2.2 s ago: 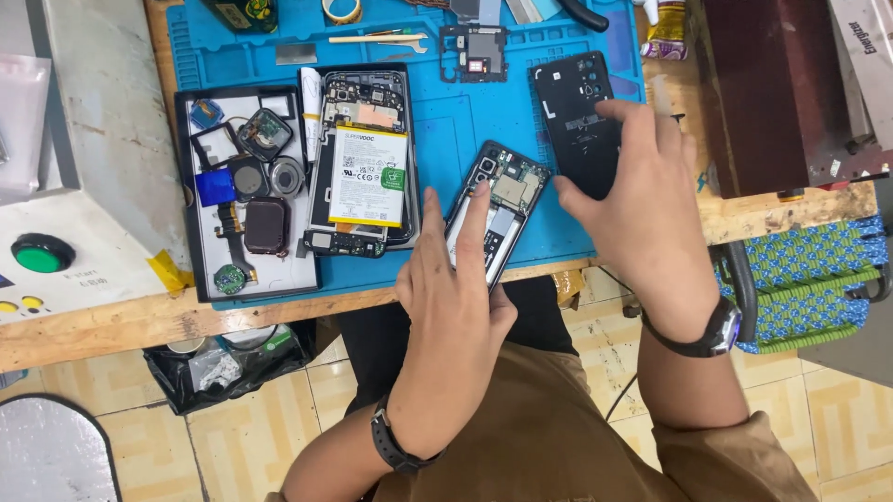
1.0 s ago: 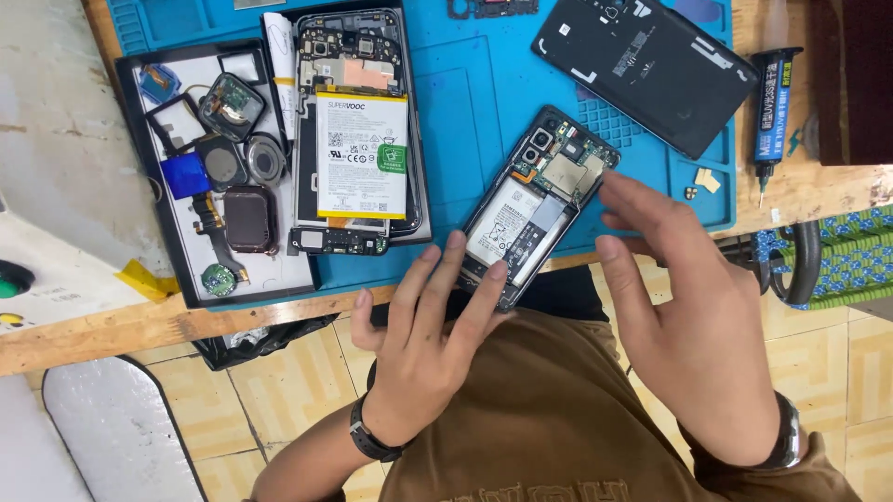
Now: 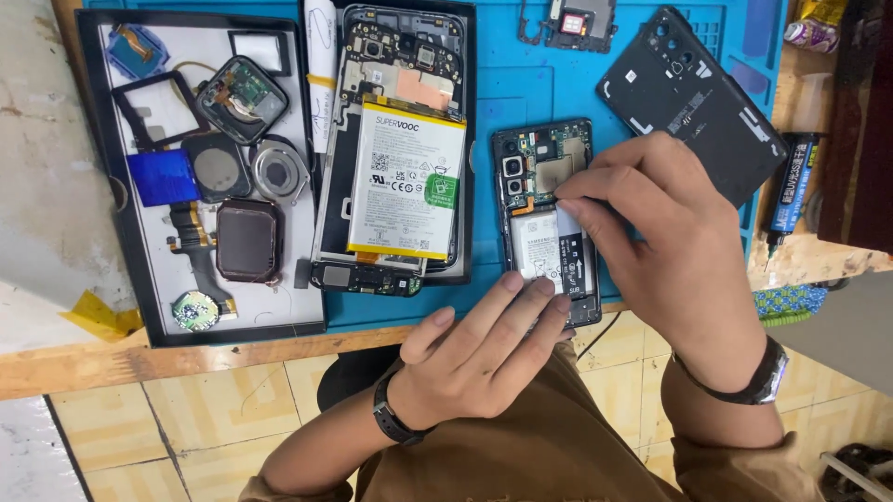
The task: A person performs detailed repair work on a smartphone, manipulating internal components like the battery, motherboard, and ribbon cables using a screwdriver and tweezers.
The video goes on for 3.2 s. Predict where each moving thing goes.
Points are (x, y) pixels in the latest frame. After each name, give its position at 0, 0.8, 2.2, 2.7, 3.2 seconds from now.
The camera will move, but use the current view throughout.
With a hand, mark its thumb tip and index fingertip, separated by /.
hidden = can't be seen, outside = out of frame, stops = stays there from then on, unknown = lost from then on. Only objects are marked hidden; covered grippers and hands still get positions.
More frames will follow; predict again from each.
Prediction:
opened black smartphone body: (548, 226) (551, 224) (628, 323) (633, 300) (622, 273)
silver Samsung phone battery: (547, 251) (549, 250) (612, 332) (614, 306) (602, 279)
left hand: (565, 333)/(565, 305) (558, 316)/(564, 305) (565, 371)/(628, 251) (552, 345)/(632, 237) (558, 320)/(590, 234)
right hand: (575, 191)/(569, 187) (586, 197)/(594, 193) outside outside outside

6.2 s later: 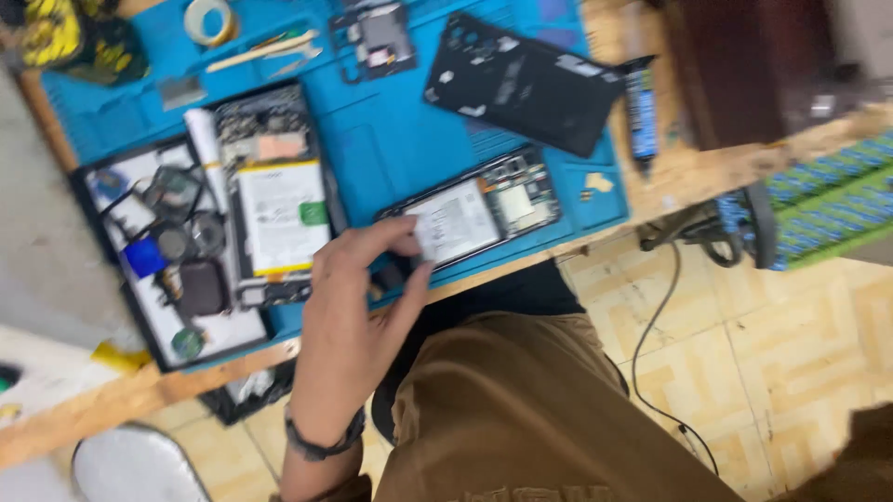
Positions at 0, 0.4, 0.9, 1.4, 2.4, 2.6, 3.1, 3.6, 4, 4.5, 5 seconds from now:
left hand: (425, 273)/(411, 225) (428, 280)/(407, 222) (430, 277)/(404, 221) (424, 277)/(395, 219) (410, 262)/(389, 214) (422, 270)/(405, 223) (449, 276)/(454, 230) (441, 295)/(431, 239) (435, 299)/(422, 244) (425, 284)/(396, 240) (441, 270)/(425, 258)
right hand: outside/(770, 20) outside outside outside outside outside outside outside outside unknown

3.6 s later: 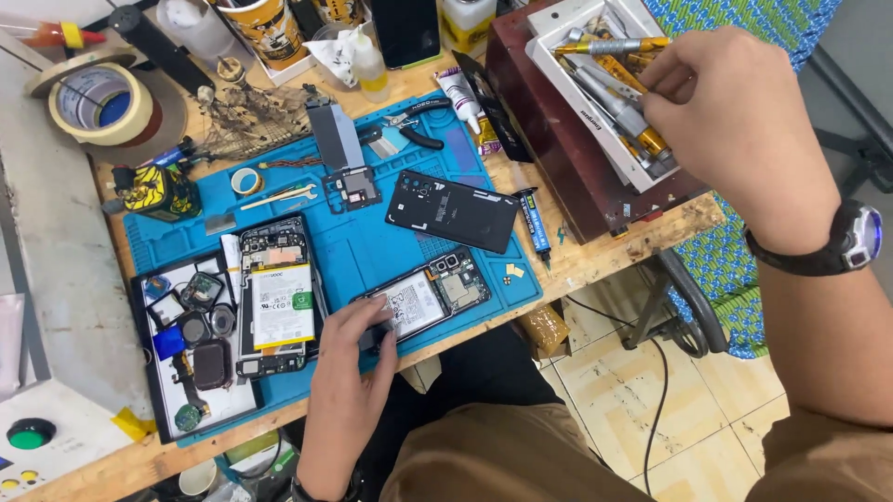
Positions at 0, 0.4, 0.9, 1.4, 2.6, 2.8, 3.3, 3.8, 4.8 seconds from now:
orange-handled metal pry tool: hidden (620, 61) hidden hidden (408, 338) (400, 343) (419, 385) (422, 379) (429, 365)
left hand: (393, 346)/(382, 300) (389, 351)/(375, 303) (383, 341)/(356, 300) (399, 333)/(382, 319) (361, 314)/(357, 315) (360, 315)/(353, 317) (366, 319)/(365, 308) (377, 311)/(387, 286) (385, 325)/(406, 283)
right hand: (665, 105)/(646, 103) (652, 74)/(667, 79) unknown

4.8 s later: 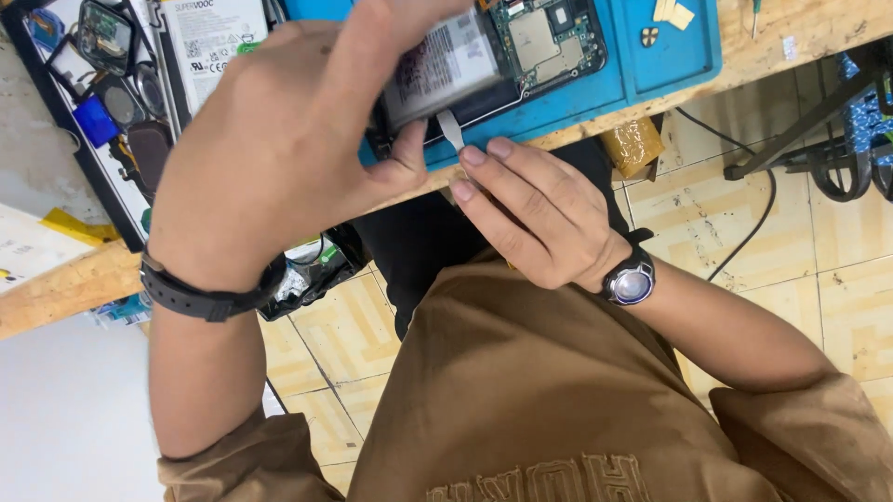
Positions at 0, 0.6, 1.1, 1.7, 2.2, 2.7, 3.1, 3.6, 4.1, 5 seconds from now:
opened black smartphone body: (488, 77) (478, 53) stops
silver Samsung phone battery: (440, 63) outside outside outside outside outside outside (293, 330) (351, 326) (393, 352)
orange-handled metal pry tool: (477, 188) (479, 196) (479, 209) (576, 315) (528, 289) (564, 204) (545, 226) (359, 356) (468, 304) (577, 292)
left hand: (401, 111)/(438, 3) (376, 8)/outside outside outside outside outside outside (241, 427)/(234, 429) (277, 357)/(237, 379) (297, 377)/(252, 404)
right hand: (466, 179)/(459, 184) (463, 186)/(451, 188) (494, 212)/(445, 192) (562, 308)/(538, 286) (545, 258)/(533, 280) (531, 219)/(540, 244) (525, 235)/(534, 259) (270, 501)/(372, 359) (361, 459)/(433, 320) (467, 432)/(520, 335)

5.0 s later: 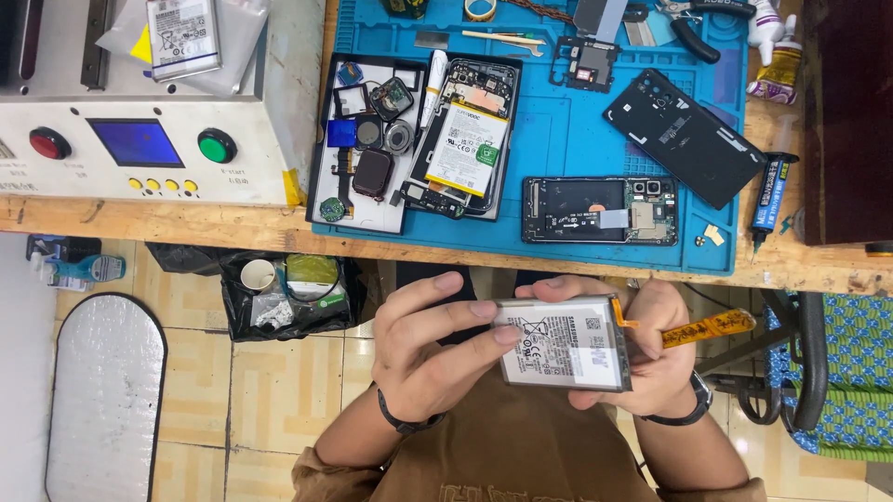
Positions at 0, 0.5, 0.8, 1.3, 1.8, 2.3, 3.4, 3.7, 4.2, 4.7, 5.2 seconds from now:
silver Samsung phone battery: (562, 343) (380, 208) (71, 12) (109, 21) stops
orange-handled metal pry tool: (698, 332) (555, 296) (542, 316) (555, 367) (719, 353) hidden (578, 211) (581, 217) (608, 198) (606, 176) (676, 166)
left hand: (506, 334)/(504, 331) (299, 252)/(277, 260) outside (79, 45)/(84, 38) (356, 180)/(340, 119) (620, 216)/(611, 197) (550, 186)/(541, 177) (549, 182)/(542, 177) (550, 189)/(542, 178) stops
right hand: (602, 404)/(641, 358) (513, 329)/(530, 328) (504, 343)/(523, 348) (523, 383)/(560, 388) (694, 338)/(690, 363) (720, 305)/(672, 324) (581, 216)/(576, 205) (585, 217)/(582, 202) (595, 201)/(596, 191) (578, 174)/(577, 174) (613, 166)/(632, 155)

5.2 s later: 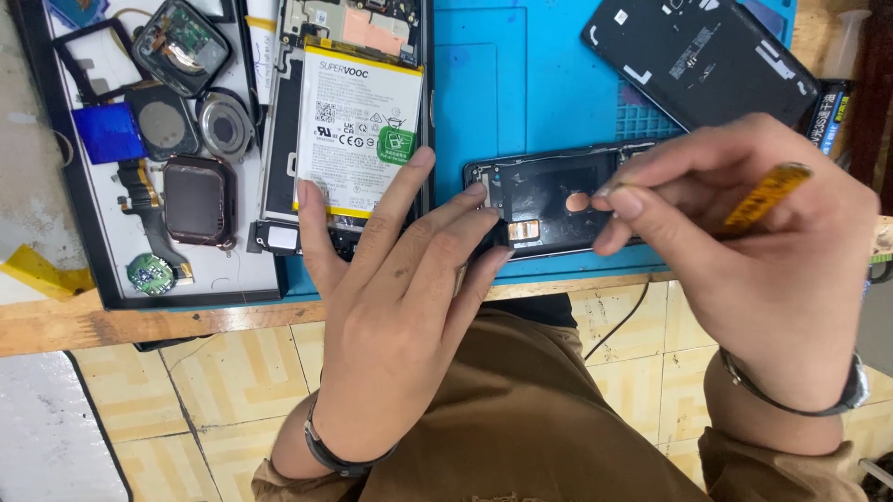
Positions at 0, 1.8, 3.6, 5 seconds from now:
orange-handled metal pry tool: (726, 212) outside hidden hidden
black-handled electric screwdriver tool: hidden hidden outside (643, 349)
left hand: (504, 246)/(488, 228) (190, 372)/(182, 346) (628, 365)/(564, 294) (539, 278)/(496, 306)
right hand: (607, 197)/(640, 177) outside outside (611, 360)/(615, 246)

